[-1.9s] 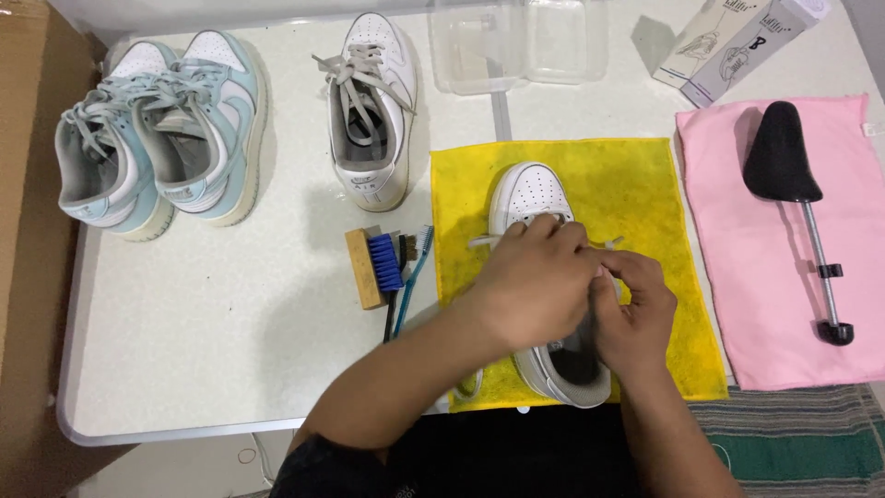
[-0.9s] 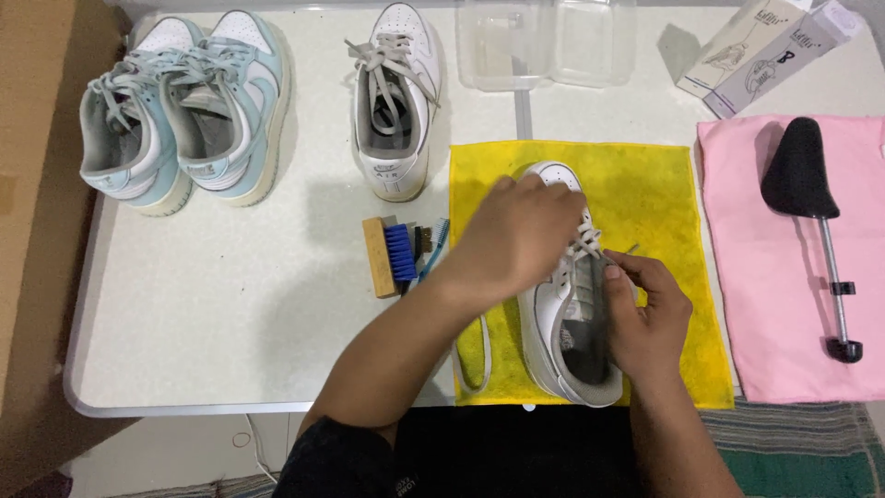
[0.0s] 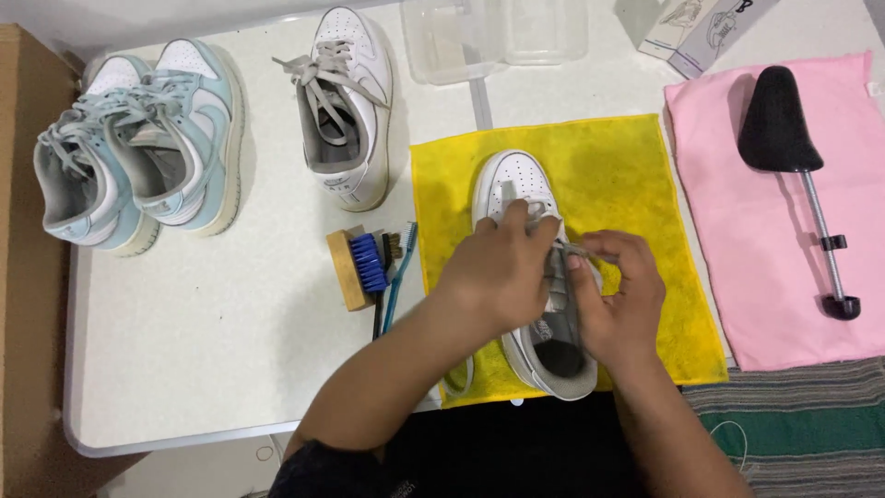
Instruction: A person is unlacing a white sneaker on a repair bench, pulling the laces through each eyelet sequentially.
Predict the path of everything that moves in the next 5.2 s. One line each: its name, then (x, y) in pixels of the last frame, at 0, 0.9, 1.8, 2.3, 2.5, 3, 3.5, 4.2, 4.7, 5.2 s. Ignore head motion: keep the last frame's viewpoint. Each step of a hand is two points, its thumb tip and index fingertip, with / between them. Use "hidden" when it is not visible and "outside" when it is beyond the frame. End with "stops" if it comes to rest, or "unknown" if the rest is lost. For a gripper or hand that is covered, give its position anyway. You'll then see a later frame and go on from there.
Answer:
grey shoelace: (548, 225) (544, 224) (555, 224) (555, 224) (554, 223) (554, 223) (551, 228) (552, 225) (540, 235) (519, 224)
left hand: (540, 283)/(549, 228) (530, 279)/(555, 246) (542, 253)/(546, 254) (539, 248)/(546, 250) (543, 250)/(550, 251) (538, 252)/(548, 254) (530, 262)/(535, 257) (533, 254)/(548, 243) (506, 229)/(521, 232) (404, 185)/(428, 155)
right hand: (574, 255)/(584, 238) (560, 299)/(567, 295) (573, 288)/(574, 293) (568, 289)/(573, 290) (569, 287)/(572, 290) (563, 290)/(568, 290) (567, 289)/(570, 292) (568, 291)/(568, 288) (564, 291)/(562, 282) (569, 291)/(566, 267)

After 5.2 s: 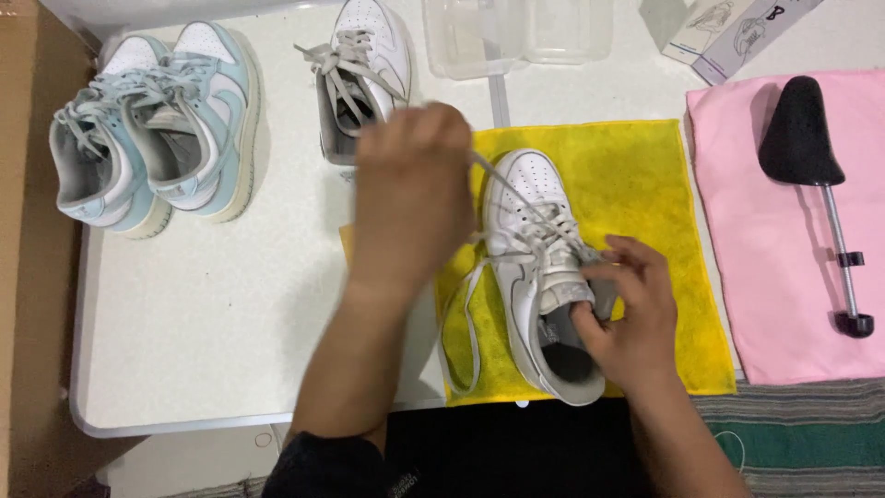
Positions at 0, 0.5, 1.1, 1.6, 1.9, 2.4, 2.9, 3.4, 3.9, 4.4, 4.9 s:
grey shoelace: (542, 228) (473, 225) (466, 219) (465, 217) (488, 210) (539, 231) (552, 233) (527, 237) (543, 237) (535, 229) (543, 230)
left hand: (428, 182)/(454, 153) (566, 250)/(572, 246) (560, 245)/(563, 242) (553, 236)/(557, 232) (560, 236)/(561, 237) (507, 221)/(512, 226) (545, 262)/(542, 218) (531, 290)/(529, 216) (528, 284)/(529, 231) (532, 289)/(521, 220) (529, 291)/(523, 228)
right hand: (585, 298)/(583, 274) (584, 302)/(601, 250) (579, 296)/(592, 236) (578, 282)/(588, 230) (573, 277)/(585, 238) (584, 274)/(585, 253) (582, 274)/(588, 251) (539, 260)/(536, 233) (593, 236)/(576, 236) (545, 262)/(542, 252) (571, 224)/(595, 185)

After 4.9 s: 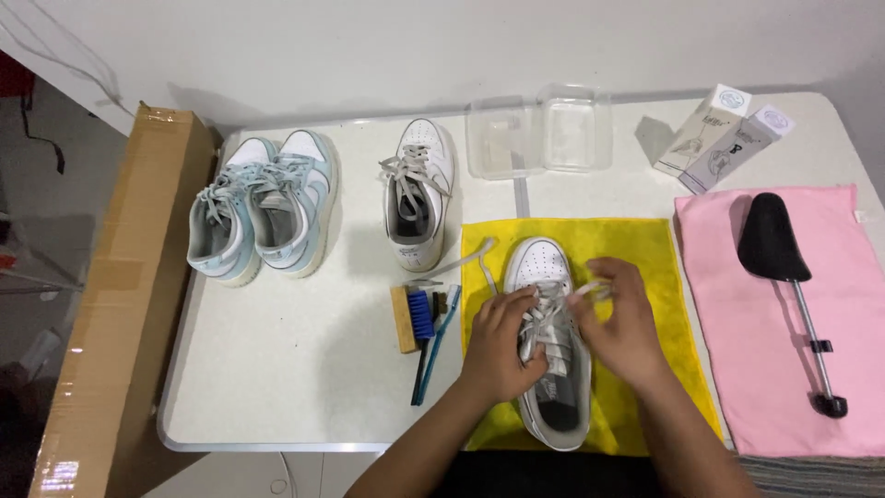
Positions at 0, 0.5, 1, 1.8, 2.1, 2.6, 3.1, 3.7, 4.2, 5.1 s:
left hand: (539, 349)/(536, 299) (537, 347)/(537, 298) (537, 350)/(536, 300) (549, 345)/(521, 294) (549, 344)/(532, 310) (544, 341)/(538, 319) (554, 342)/(559, 306) (551, 345)/(532, 310) (539, 342)/(528, 312) (536, 339)/(524, 311)
right hand: (573, 298)/(592, 270) (632, 303)/(640, 297) (547, 333)/(536, 313) (582, 314)/(590, 293) (558, 330)/(557, 327) (586, 315)/(592, 321) (572, 358)/(582, 315) (580, 355)/(592, 314) (565, 302)/(560, 303) (551, 314)/(544, 307)

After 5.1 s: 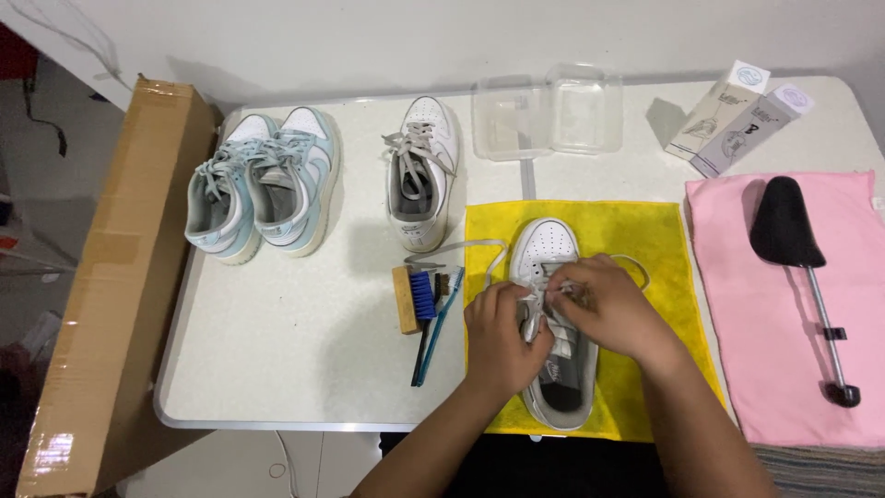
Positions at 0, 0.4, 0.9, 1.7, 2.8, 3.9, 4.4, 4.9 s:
right hand: (555, 295)/(548, 288) (555, 305)/(556, 298) (562, 286)/(570, 306) (557, 308)/(557, 295) (590, 293)/(584, 296) (592, 293)/(587, 288) (699, 250)/(738, 230) (550, 308)/(553, 304)

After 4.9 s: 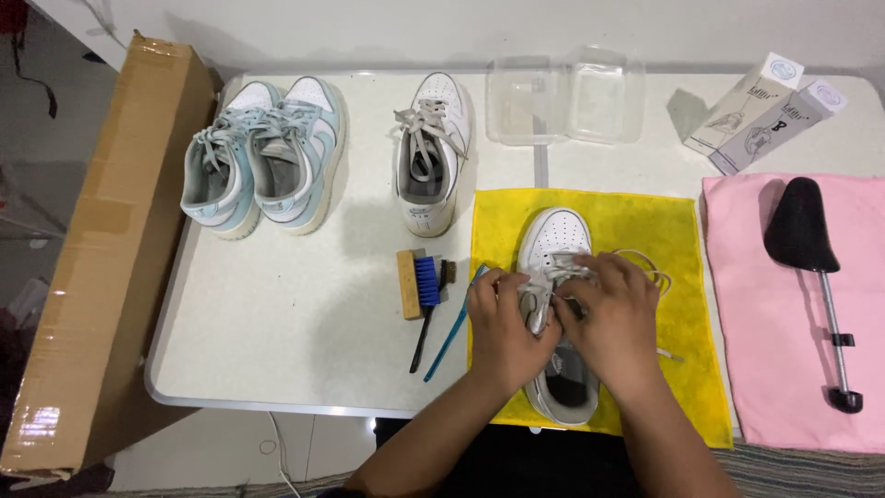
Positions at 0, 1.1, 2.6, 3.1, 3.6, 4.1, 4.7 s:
grey shoelace: (559, 274) (583, 280) (584, 269) (591, 269) (583, 259) (570, 258) (568, 244)
left hand: (543, 311)/(526, 280) (555, 312)/(559, 283) (559, 245)/(557, 254) (567, 251)/(566, 245) (566, 247)/(565, 237) (572, 275)/(567, 258) (570, 255)/(579, 263)
right hand: (560, 300)/(564, 296) (645, 316)/(622, 314) (595, 330)/(606, 312) (594, 328)/(611, 308) (590, 276)/(590, 271) (587, 248)/(584, 252) (588, 261)/(589, 249)

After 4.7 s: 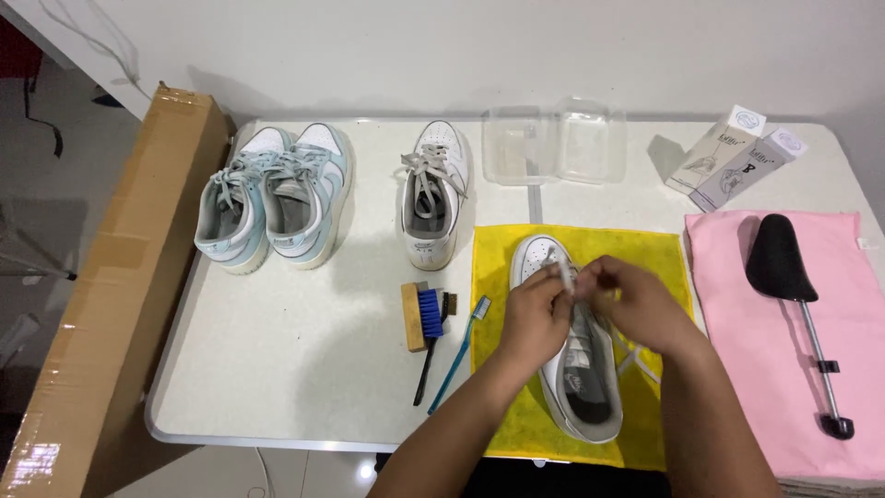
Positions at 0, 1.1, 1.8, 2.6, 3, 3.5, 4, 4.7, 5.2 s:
white sneaker: (567, 340) (568, 339) (556, 329) (548, 365) (557, 357) (560, 359) stops
grey shoelace: (566, 277) (554, 286) (587, 283) (566, 307) (575, 305) (582, 300) (590, 307) (574, 303) (571, 301)
left hand: (568, 287)/(576, 294) (586, 344)/(516, 276) (541, 362)/(542, 283) (528, 372)/(533, 317) (570, 359)/(569, 320) (586, 346)/(582, 315) (570, 320)/(576, 309) (555, 321)/(552, 328) (550, 306)/(538, 267)
right hand: (585, 293)/(585, 282) (585, 291)/(580, 292) (658, 221)/(669, 225) (577, 335)/(582, 331) (580, 354)/(605, 318) (594, 353)/(601, 307) (590, 353)/(608, 326) (594, 347)/(581, 325) (593, 349)/(584, 326)

